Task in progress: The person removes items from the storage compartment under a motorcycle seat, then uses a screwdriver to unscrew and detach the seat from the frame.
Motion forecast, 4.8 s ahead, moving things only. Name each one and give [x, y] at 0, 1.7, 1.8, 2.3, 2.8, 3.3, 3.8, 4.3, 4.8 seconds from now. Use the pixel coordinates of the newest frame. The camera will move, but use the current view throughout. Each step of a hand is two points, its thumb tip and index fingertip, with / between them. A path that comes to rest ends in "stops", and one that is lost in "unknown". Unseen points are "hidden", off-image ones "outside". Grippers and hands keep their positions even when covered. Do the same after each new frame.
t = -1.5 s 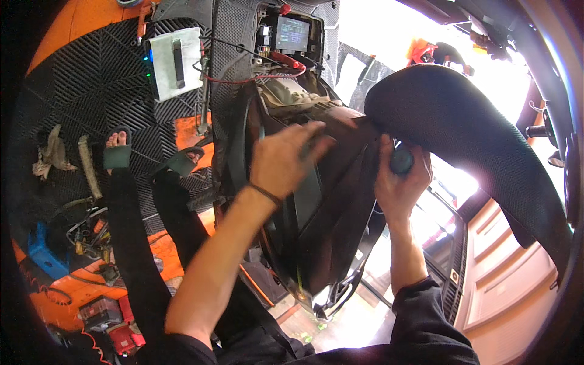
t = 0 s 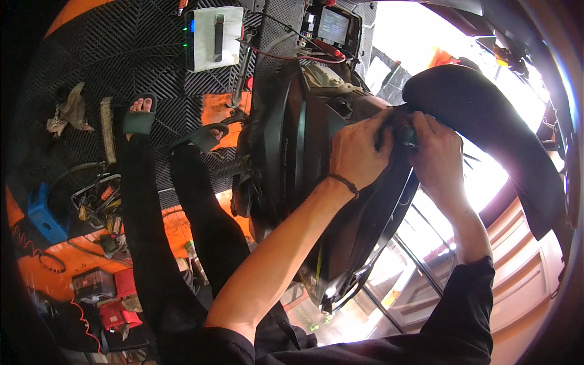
long screwdriver with green handle: [406, 136] [431, 150] [350, 131] [363, 116] [370, 107] [384, 89] [389, 92] [393, 79] [364, 74]
left hand: [388, 127]/[391, 108] [402, 137]/[398, 122] [400, 127]/[398, 113] [398, 123]/[390, 112] [398, 121]/[390, 109] [395, 118]/[386, 107] [395, 120]/[383, 109] [397, 119]/[380, 106] [403, 115]/[387, 104]
right hand: [413, 144]/[413, 126] [146, 280]/[131, 123] [160, 261]/[129, 188] [169, 205]/[141, 121] [173, 246]/[172, 15] [255, 179]/outside [276, 272]/outside unknown

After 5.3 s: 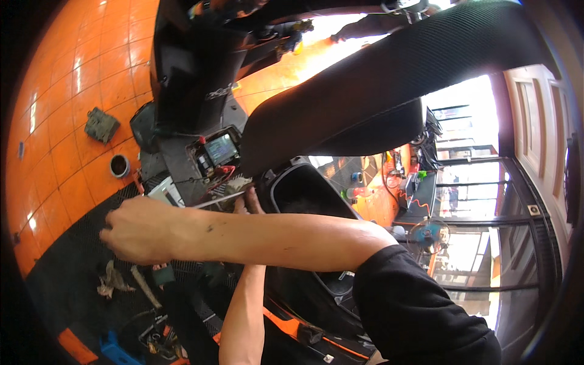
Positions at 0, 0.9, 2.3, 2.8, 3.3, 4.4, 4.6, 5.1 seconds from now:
long screwdriver with green handle: [193, 207] [185, 201] [171, 214] [171, 217] [173, 226] [178, 227] [173, 221] [173, 222]
right hand: [126, 249]/[130, 239] [121, 236]/[126, 227] [121, 255]/[123, 247] [121, 257]/[121, 243] [128, 272]/[129, 259] [134, 276]/[133, 265] [124, 262]/[122, 247] [126, 264]/[123, 251]

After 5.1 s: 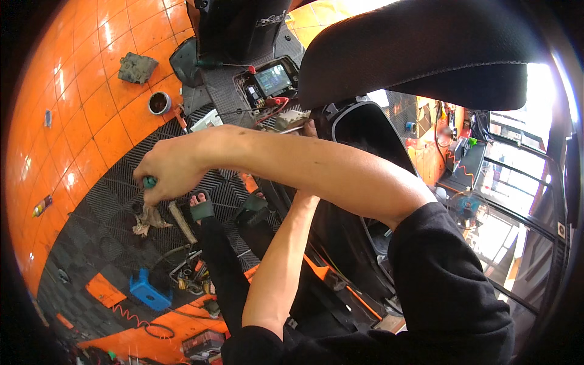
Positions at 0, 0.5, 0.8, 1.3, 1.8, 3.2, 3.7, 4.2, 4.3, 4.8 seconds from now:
long screwdriver with green handle: [214, 157] [217, 184] [350, 257] [373, 109] [373, 120] [376, 120] [401, 167] [414, 264] [415, 302] [398, 285]
left hand: [318, 128]/[301, 122] [295, 139]/[285, 133] [272, 206]/[269, 203] [347, 114]/[341, 108] [336, 112]/[333, 110] [332, 97]/[321, 95] [327, 91]/[317, 87] [323, 79]/[311, 75] [329, 80]/[317, 76] [381, 244]/[366, 251]
right hand: [158, 209]/[156, 193] [149, 244]/[148, 230] [273, 302]/[287, 290] [349, 110]/[345, 92] [342, 112]/[337, 90] [334, 96]/[336, 98] [374, 135]/[372, 133] [407, 222]/[411, 211] [407, 268]/[410, 260] [399, 282]/[400, 276]

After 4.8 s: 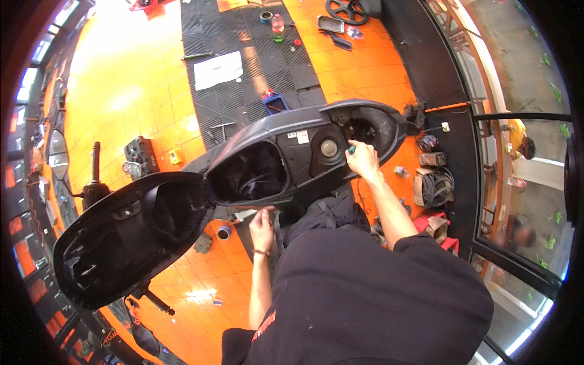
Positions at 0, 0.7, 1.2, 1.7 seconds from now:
long screwdriver with green handle: [354, 151] [341, 129] [341, 128] [354, 160]
left hand: [261, 209]/[271, 209] [291, 160]/[284, 152] [308, 163]/[297, 147] [252, 188]/[265, 182]
right hand: [346, 153]/[349, 143] [334, 132]/[343, 126] [334, 132]/[344, 130] [347, 160]/[350, 155]

